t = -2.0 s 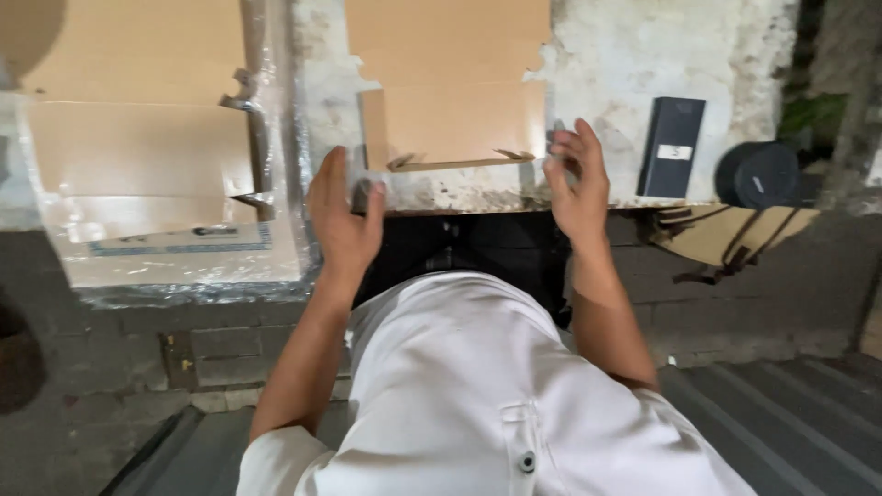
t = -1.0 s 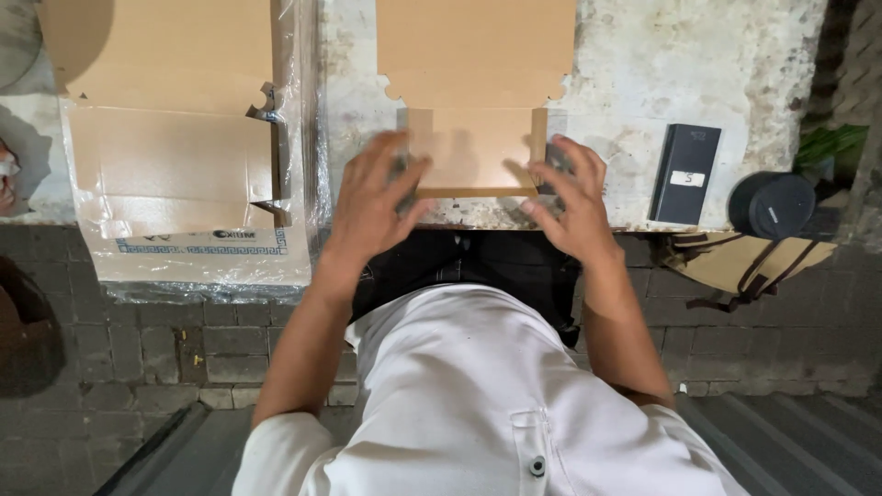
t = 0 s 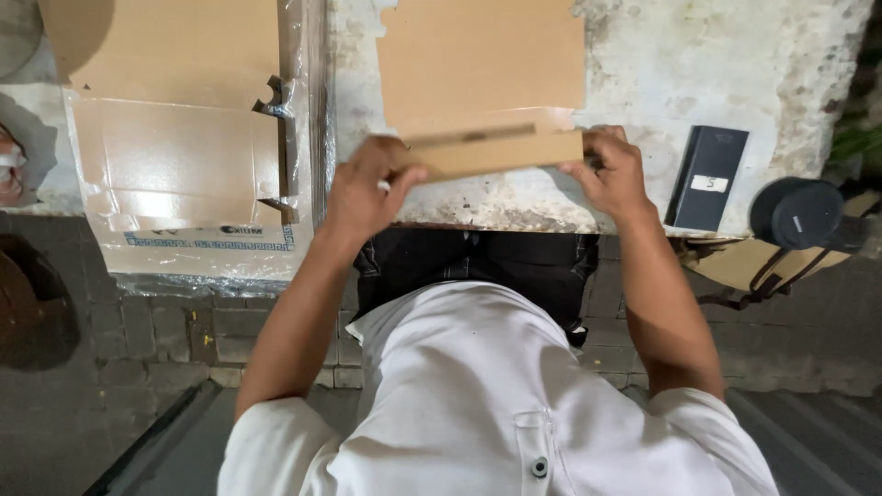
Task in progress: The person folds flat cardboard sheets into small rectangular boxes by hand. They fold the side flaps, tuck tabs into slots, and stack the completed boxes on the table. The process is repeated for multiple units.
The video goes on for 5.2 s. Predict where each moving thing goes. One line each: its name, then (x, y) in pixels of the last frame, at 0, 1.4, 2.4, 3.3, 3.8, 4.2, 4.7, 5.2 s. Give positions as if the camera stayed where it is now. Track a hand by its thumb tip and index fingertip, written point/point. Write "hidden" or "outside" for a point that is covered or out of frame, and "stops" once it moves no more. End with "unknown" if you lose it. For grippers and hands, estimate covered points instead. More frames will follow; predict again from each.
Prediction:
brown cardboard box blank: (482, 94) (486, 68) (480, 156) (479, 151) (477, 149) (479, 154) (482, 165) (481, 163)
left hand: (426, 175)/(414, 159) (430, 144)/(434, 118) (425, 208)/(381, 177) (442, 203)/(435, 177) (423, 184)/(424, 165) (390, 145)/(353, 122) (430, 142)/(439, 119) (443, 141)/(438, 130)
right hand: (559, 164)/(569, 151) (540, 167)/(569, 118) (544, 205)/(572, 161) (541, 200)/(529, 176) (541, 197)/(535, 173) (564, 149)/(591, 111) (529, 139)/(520, 117) (529, 134)/(517, 83)

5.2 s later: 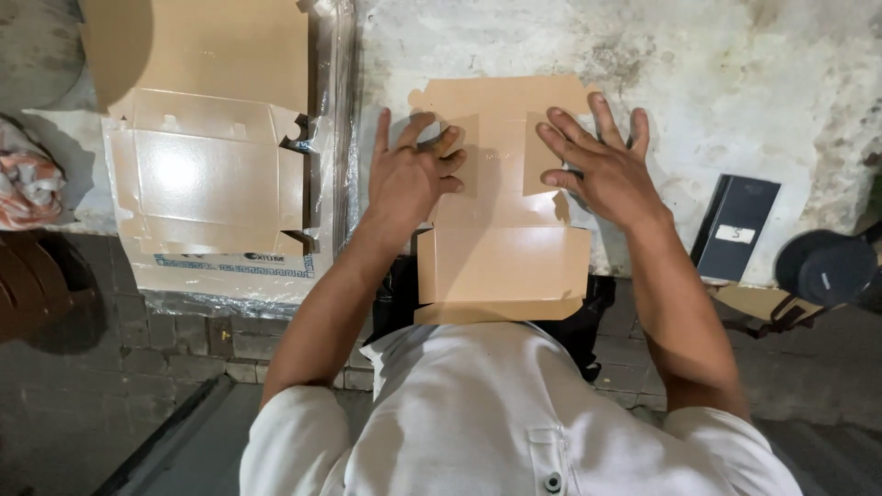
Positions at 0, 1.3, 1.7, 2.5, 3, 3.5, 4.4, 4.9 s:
brown cardboard box blank: (502, 200) (509, 210) (508, 210) (506, 200) (506, 203) (510, 208) (491, 153) (510, 140)
left hand: (465, 179)/(460, 165) (458, 151)/(407, 117) (456, 146)/(449, 106) (433, 126)/(460, 109) (427, 118)/(451, 98) (465, 192)/(432, 153) (507, 207)/(527, 193) (508, 280)/(505, 272)
right hand: (552, 178)/(543, 128) (554, 151)/(629, 91) (557, 147)/(586, 78) (564, 126)/(578, 71) (563, 137)/(570, 92) (577, 112)/(601, 66) (565, 219)/(567, 182) (539, 244)/(538, 241)

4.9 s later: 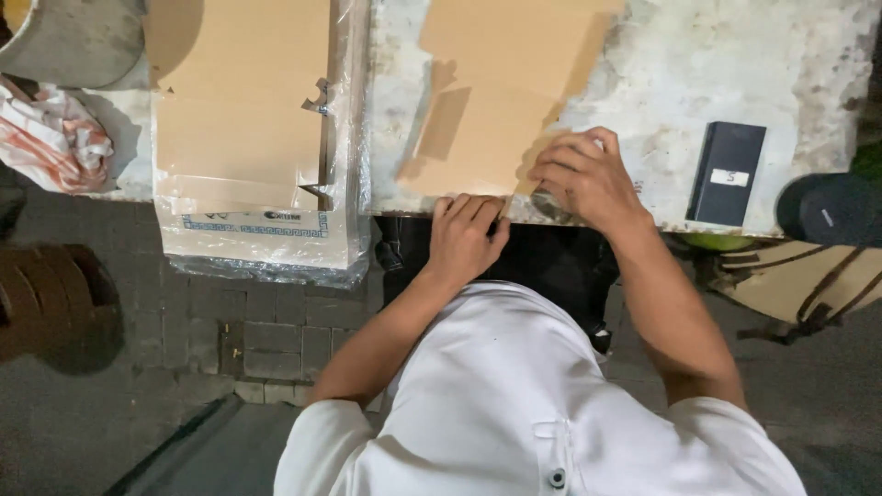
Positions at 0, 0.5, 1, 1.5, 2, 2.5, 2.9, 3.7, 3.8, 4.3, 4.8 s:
brown cardboard box blank: (503, 85) (561, 193) (576, 184) (582, 187) (580, 188) (581, 190) (608, 169) (547, 155) (536, 153) (518, 178) (519, 188)
left hand: (507, 215)/(503, 204) (484, 173)/(472, 152) (510, 164)/(520, 162) (531, 155)/(525, 161) (511, 159)/(521, 165) (513, 188)/(520, 180) (521, 174)/(524, 136) (446, 93)/(456, 82) (435, 70)/(455, 58) (474, 94)/(490, 85) (512, 122)/(520, 103)
right hand: (535, 183)/(534, 179) (507, 183)/(508, 182) (533, 166)/(529, 167) (541, 167)/(537, 169) (530, 169)/(537, 153) (524, 179)/(537, 154) (515, 180)/(532, 170) (575, 108)/(615, 38) (566, 97)/(592, 26) (581, 110)/(572, 99) (581, 119)/(580, 106)

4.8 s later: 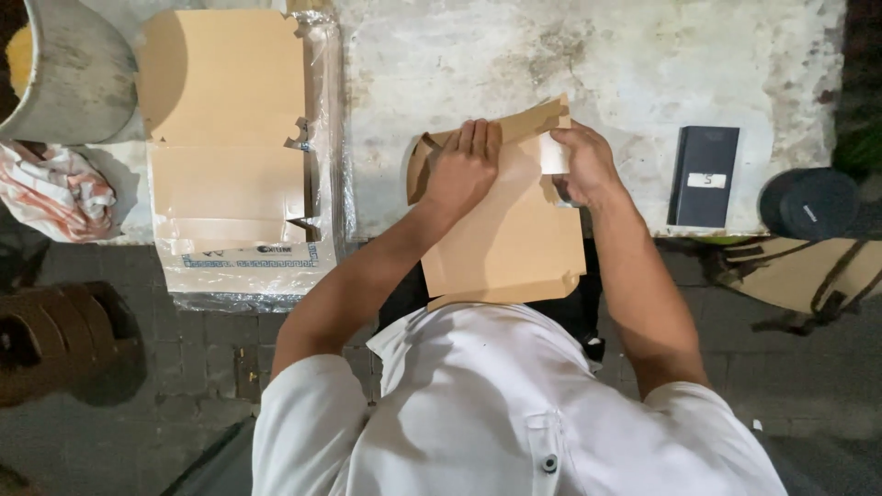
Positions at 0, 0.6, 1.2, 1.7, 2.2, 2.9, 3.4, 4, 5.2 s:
brown cardboard box blank: (499, 204) (451, 153) (406, 180) (411, 208) (420, 210) (418, 210) stops
left hand: (485, 142)/(490, 124) (556, 166)/(535, 110) (477, 183)/(488, 167) (489, 181)/(498, 181) (486, 193)/(491, 194) (487, 190)/(486, 183) (490, 197)/(492, 197) (482, 193)/(482, 192) (495, 184)/(500, 173)
right hand: (553, 133)/(553, 120) (584, 147)/(558, 98) (530, 171)/(529, 167) (493, 210)/(489, 177) (505, 184)/(528, 157) (503, 184)/(525, 168) (505, 183)/(525, 175) (507, 172)/(515, 172) (499, 175)/(495, 157)

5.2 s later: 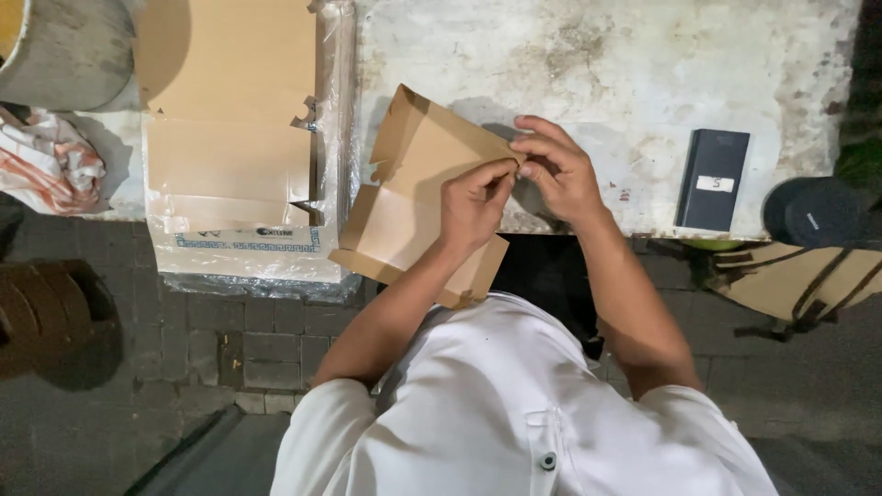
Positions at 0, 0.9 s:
brown cardboard box blank: (425, 196) (489, 154)
left hand: (510, 173)/(516, 162) (426, 159)/(401, 130)
right hand: (516, 164)/(513, 145) (606, 129)/(611, 121)

